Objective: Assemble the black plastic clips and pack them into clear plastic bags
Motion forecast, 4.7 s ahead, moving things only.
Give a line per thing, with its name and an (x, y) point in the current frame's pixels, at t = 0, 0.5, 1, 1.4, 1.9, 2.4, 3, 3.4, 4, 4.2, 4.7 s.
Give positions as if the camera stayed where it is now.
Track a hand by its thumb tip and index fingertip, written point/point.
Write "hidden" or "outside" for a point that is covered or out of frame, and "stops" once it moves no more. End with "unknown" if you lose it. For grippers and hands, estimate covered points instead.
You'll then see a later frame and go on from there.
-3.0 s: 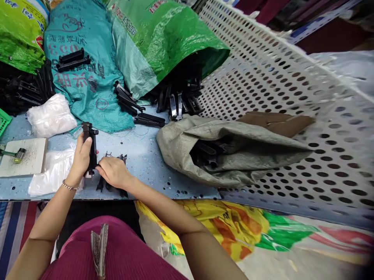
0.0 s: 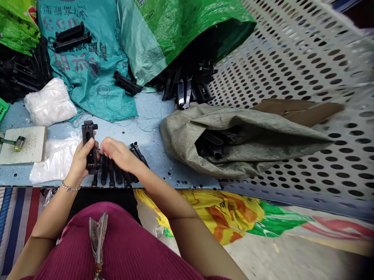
black plastic clip: (90, 145) (93, 143) (96, 155) (92, 161) (89, 146) (90, 145) (92, 189) (105, 152) (78, 148) (81, 146) (76, 150)
left hand: (95, 138)/(96, 137) (101, 154)/(103, 138) (107, 165)/(104, 157) (106, 166)/(98, 152) (92, 131)/(100, 138) (92, 145)/(94, 145) (91, 170)/(98, 185) (74, 162)/(71, 165) (59, 165)/(66, 159) (62, 164)/(59, 154) (56, 168)/(63, 163)
right hand: (99, 145)/(101, 153) (103, 162)/(104, 168) (109, 139)/(111, 141) (109, 143)/(111, 146) (95, 169)/(99, 163) (104, 161)/(107, 170) (108, 175)/(100, 169) (106, 163)/(102, 163) (79, 160)/(76, 162) (80, 159)/(78, 160) (76, 159)/(78, 162)

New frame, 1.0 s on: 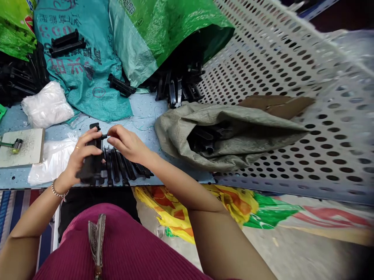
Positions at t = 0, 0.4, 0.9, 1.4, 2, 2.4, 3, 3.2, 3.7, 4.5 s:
black plastic clip: (93, 153) (90, 159) (87, 145) (88, 145) (91, 187) (103, 151) (77, 148) (80, 146) (75, 151) (78, 176)
left hand: (105, 162)/(102, 154) (104, 163)/(96, 149) (89, 131)/(97, 137) (90, 144)/(91, 145) (90, 169)/(97, 183) (73, 163)/(70, 166) (58, 166)/(65, 161) (61, 165)/(58, 155) (56, 169)/(62, 164) (64, 190)/(66, 175)
right hand: (106, 138)/(108, 140) (105, 142)/(108, 145) (94, 166)/(97, 161) (102, 159)/(105, 169) (106, 173)/(98, 168) (104, 162)/(101, 163) (77, 160)/(75, 162) (79, 159)/(77, 160) (75, 159)/(77, 163) (82, 180)/(85, 191)

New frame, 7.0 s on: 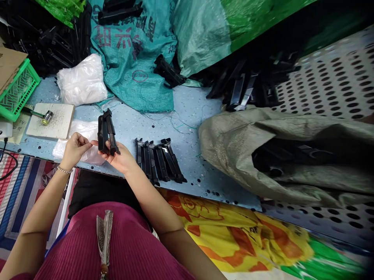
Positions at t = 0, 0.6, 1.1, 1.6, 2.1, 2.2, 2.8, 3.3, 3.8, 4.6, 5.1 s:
black plastic clip: (160, 162) (160, 162) (160, 162) (160, 162) (160, 162) (160, 162) (160, 162) (160, 162) (160, 162) (160, 162) (151, 160)
black plastic clip: (145, 159) (145, 159) (144, 155) (132, 156) (122, 141) (113, 137) (97, 141) (102, 142) (110, 162) (63, 195) hidden
black plastic clip: (108, 134) (103, 156) (61, 187) hidden hidden hidden hidden hidden hidden hidden hidden
clear plastic bag: (93, 151) (94, 147) (58, 182) hidden hidden hidden hidden hidden hidden hidden hidden
clear plastic bag: hidden hidden hidden hidden (95, 146) (95, 150) (90, 150) (91, 152) (91, 147) (60, 186) (57, 177)
left hand: (92, 144)/(83, 144) (87, 158)/(98, 142) (64, 191)/(67, 191) (83, 173)/(80, 179) (93, 143)/(88, 144) (91, 144)/(88, 144) (89, 146)/(82, 141) (89, 148)/(84, 148) (87, 147)/(92, 139) (68, 202)/(77, 189) (75, 179)/(71, 183)
right hand: (103, 142)/(102, 144) (103, 160)/(100, 164) (135, 164)/(135, 154) (136, 162)/(133, 156) (121, 149)/(116, 149) (113, 145)/(108, 146) (102, 148)/(99, 150) (105, 150)/(102, 152) (112, 164)/(108, 168) (131, 169)/(126, 161) (155, 169)/(155, 158)

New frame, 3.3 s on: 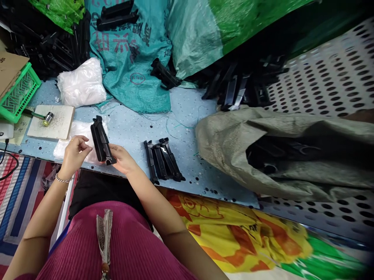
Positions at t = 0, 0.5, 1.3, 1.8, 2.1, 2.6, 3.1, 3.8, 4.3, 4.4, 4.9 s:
black plastic clip: (155, 162) (155, 162) (155, 162) (150, 159) (124, 147) (110, 156) (105, 158) (117, 153) (79, 176) (59, 186) hidden
black plastic clip: (169, 159) (169, 159) (169, 159) (169, 159) (169, 159) (169, 159) (169, 159) (169, 159) (169, 159) (169, 159) (149, 150)
black plastic clip: (102, 141) (110, 160) (67, 193) hidden hidden hidden hidden hidden hidden hidden hidden
clear plastic bag: (91, 152) (91, 147) (60, 185) (57, 177) hidden hidden hidden hidden hidden hidden hidden
clear plastic bag: hidden hidden hidden hidden hidden (88, 144) (86, 142) (105, 142) (76, 173) (52, 185) hidden
left hand: (89, 148)/(84, 148) (87, 147)/(92, 139) (69, 201)/(77, 188) (75, 180)/(71, 183) (101, 145)/(100, 146) (83, 145)/(89, 141) (80, 145)/(85, 135) (92, 170)/(104, 158) (72, 205)/(83, 188) (61, 192)/(65, 185) unknown
right hand: (105, 149)/(102, 151) (111, 163)/(108, 167) (131, 168)/(126, 160) (154, 169)/(154, 157) (126, 158)/(123, 154) (115, 164)/(105, 167) (109, 165)/(103, 167) (114, 161)/(107, 161) (108, 184)/(101, 175) (139, 161)/(136, 153) (154, 161)/(146, 157)

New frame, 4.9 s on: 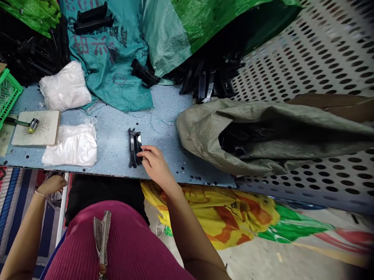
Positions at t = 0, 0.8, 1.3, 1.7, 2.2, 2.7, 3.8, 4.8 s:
black plastic clip: (136, 148) (97, 137) (99, 145) (104, 151) (98, 142) (109, 152) hidden hidden
clear plastic bag: hidden (85, 154) (76, 150) (84, 147) (90, 154) (87, 146) (50, 193) hidden
right hand: (142, 158)/(134, 154) (103, 147)/(98, 148) (103, 154)/(101, 158) (108, 157)/(107, 159) (103, 151)/(99, 153) (106, 158)/(102, 164) (83, 157)/(77, 149) (64, 167)/(60, 154)

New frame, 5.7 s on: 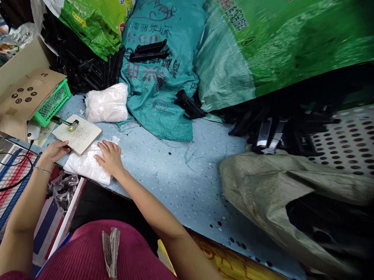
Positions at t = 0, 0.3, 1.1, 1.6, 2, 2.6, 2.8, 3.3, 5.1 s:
black plastic clip: (189, 104) (189, 104) (189, 104) (189, 104) (189, 107) (150, 151) (141, 146) (145, 155) (144, 157)
left hand: (70, 142)/(67, 141) (67, 140)/(64, 138) (59, 150)/(51, 141) (153, 114)/(158, 106) (170, 122)/(169, 116) (164, 133)/(156, 140) (153, 127)/(148, 136) (162, 144)/(155, 137) (159, 140)/(156, 140)
right hand: (95, 155)/(99, 144) (92, 153)/(96, 143) (115, 160)/(114, 152) (175, 138)/(173, 131) (193, 112)/(188, 112) (170, 133)/(165, 145) (150, 161)/(148, 165) (168, 150)/(164, 153) (167, 138)/(164, 151)

